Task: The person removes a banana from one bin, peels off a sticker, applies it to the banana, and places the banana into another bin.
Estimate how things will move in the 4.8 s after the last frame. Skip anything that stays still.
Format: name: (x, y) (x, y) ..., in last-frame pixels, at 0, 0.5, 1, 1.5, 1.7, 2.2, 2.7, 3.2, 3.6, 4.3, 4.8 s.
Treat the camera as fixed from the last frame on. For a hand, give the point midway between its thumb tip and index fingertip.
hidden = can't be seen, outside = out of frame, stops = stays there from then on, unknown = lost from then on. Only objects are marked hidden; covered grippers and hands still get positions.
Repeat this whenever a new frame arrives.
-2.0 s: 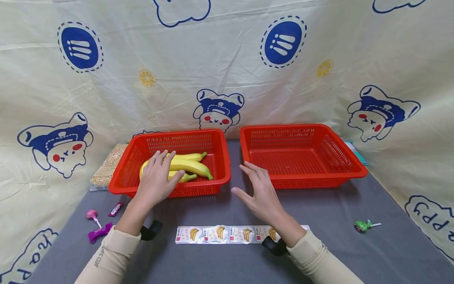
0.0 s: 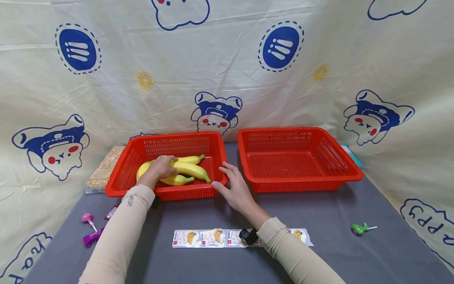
yellow banana with green stem: (187, 168) (186, 168) (180, 157) (183, 165) (186, 180) (195, 206) (215, 209) (229, 206) stops
left hand: (187, 164) (186, 163) (178, 156) (177, 167) (180, 181) (188, 209) (208, 210) (224, 206) (225, 205) (238, 208) (261, 227)
right hand: (224, 175) (224, 175) (224, 175) (225, 175) (226, 175) (225, 175) (225, 175) (225, 175) (225, 175) (233, 179) (260, 198)

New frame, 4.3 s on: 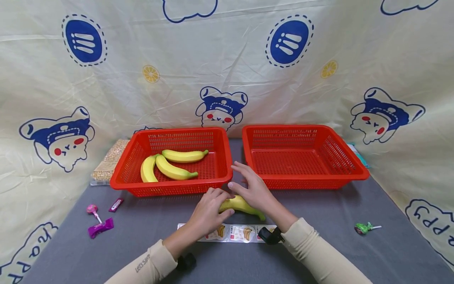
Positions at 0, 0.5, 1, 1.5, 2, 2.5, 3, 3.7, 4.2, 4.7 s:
white banana label sticker: (298, 233) (298, 233) (298, 233) (298, 233) (291, 233) (286, 233) (286, 234) (286, 235) (286, 234) (264, 217)
left hand: (242, 204) (265, 224) (272, 229) (271, 232) (266, 233) (263, 234) (263, 235) (263, 234) (263, 234) (262, 219)
right hand: (238, 175) (264, 195) (288, 216) (302, 230) (299, 230) (296, 233) (298, 233) (298, 237) (295, 232) (275, 219)

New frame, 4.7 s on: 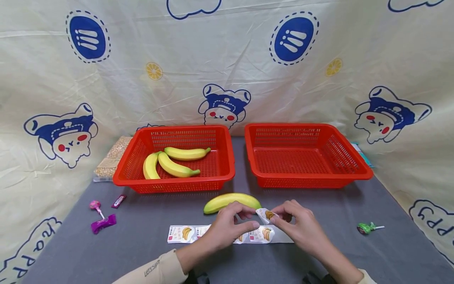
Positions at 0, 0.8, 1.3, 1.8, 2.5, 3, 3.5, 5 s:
white banana label sticker: (267, 215) (246, 211) (238, 206) (238, 200) (237, 198) (237, 198) (237, 200) (237, 203)
left hand: (265, 218) (249, 213) (239, 203) (237, 196) (236, 197) (236, 196) (235, 197) (236, 205)
right hand: (277, 218) (260, 213) (253, 206) (252, 199) (250, 199) (249, 196) (250, 198) (247, 202)

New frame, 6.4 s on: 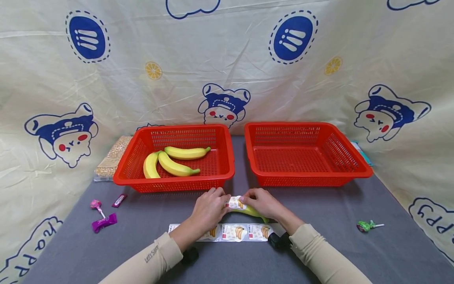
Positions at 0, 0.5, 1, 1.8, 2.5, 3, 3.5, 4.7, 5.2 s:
left hand: (239, 202) (238, 203) (237, 203) (237, 203) (236, 203) (227, 206) (227, 206) (227, 206) (229, 202)
right hand: (248, 200) (243, 199) (243, 202) (242, 203) (251, 203) (251, 204) (254, 204) (308, 177) (312, 176)

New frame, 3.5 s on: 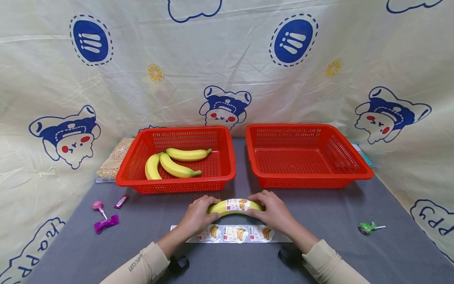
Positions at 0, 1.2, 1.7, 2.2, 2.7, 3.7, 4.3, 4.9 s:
yellow banana with green stem: (237, 206) (238, 206) (241, 204) (270, 169) (296, 153) (286, 168) stops
white banana label sticker: (238, 204) (237, 205) (241, 202) (266, 168) (292, 150) (290, 167) stops
left hand: (229, 207) (229, 207) (231, 204) (255, 175) (279, 155) (284, 165) (283, 167) (288, 162)
right hand: (255, 205) (309, 179) (313, 177) stops

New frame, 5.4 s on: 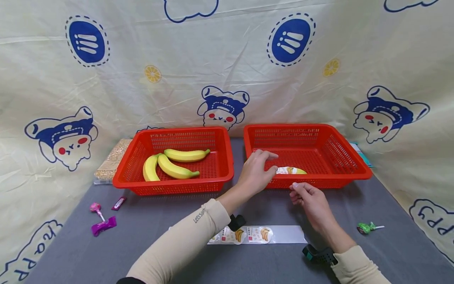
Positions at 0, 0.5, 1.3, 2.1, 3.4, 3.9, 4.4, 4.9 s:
yellow banana with green stem: (175, 171) (175, 171) (175, 171) (177, 172) (178, 162) (178, 153) (175, 140) (171, 163)
left hand: (284, 162) (244, 160) (183, 154) (179, 165) (186, 161) (184, 159) (174, 150) (169, 170)
right hand: (297, 185) (268, 188) (234, 172) (231, 168) stops

